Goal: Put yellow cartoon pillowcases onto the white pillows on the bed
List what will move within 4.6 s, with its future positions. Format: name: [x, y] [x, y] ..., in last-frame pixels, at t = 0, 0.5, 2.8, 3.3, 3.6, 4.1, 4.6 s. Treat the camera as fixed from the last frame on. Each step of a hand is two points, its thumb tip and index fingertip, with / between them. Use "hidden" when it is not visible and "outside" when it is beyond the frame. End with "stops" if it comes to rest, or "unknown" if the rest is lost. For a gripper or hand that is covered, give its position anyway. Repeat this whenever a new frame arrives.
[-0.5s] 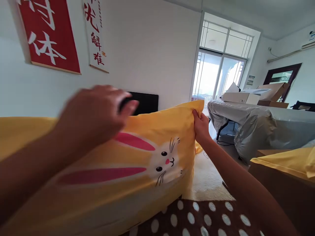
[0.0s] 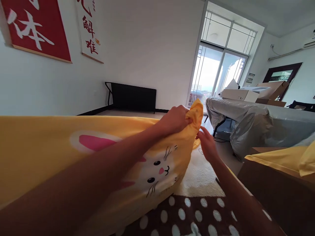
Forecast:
white pillow in yellow bunny pillowcase: [94, 172] [121, 156] [76, 125] [85, 159] [89, 165] [90, 170] [103, 169]
left hand: [193, 121]/[189, 122] [192, 102]/[185, 104] unknown

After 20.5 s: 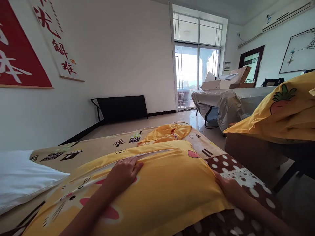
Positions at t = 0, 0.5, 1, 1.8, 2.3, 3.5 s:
white pillow in yellow bunny pillowcase: [145, 187] [145, 187] [145, 188] [145, 182] [143, 171] [145, 159]
left hand: [142, 162]/[139, 167] [142, 162]/[138, 167] [138, 160]/[138, 164] [137, 161]/[136, 165] [133, 167]/[137, 162] [180, 157]/[184, 156]
right hand: [217, 179]/[210, 172] [217, 179]/[210, 172] [218, 179]/[211, 172] [198, 154]/[194, 149] [163, 149]/[161, 148] [174, 143]/[170, 144]

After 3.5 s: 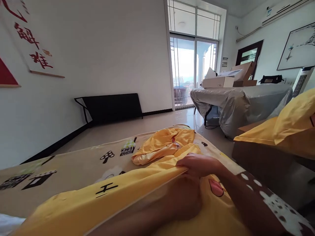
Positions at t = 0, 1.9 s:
white pillow in yellow bunny pillowcase: [145, 206] [146, 199]
left hand: [199, 197]/[201, 189] [183, 200]/[180, 188]
right hand: [187, 171]/[180, 173] [173, 166]/[171, 163]

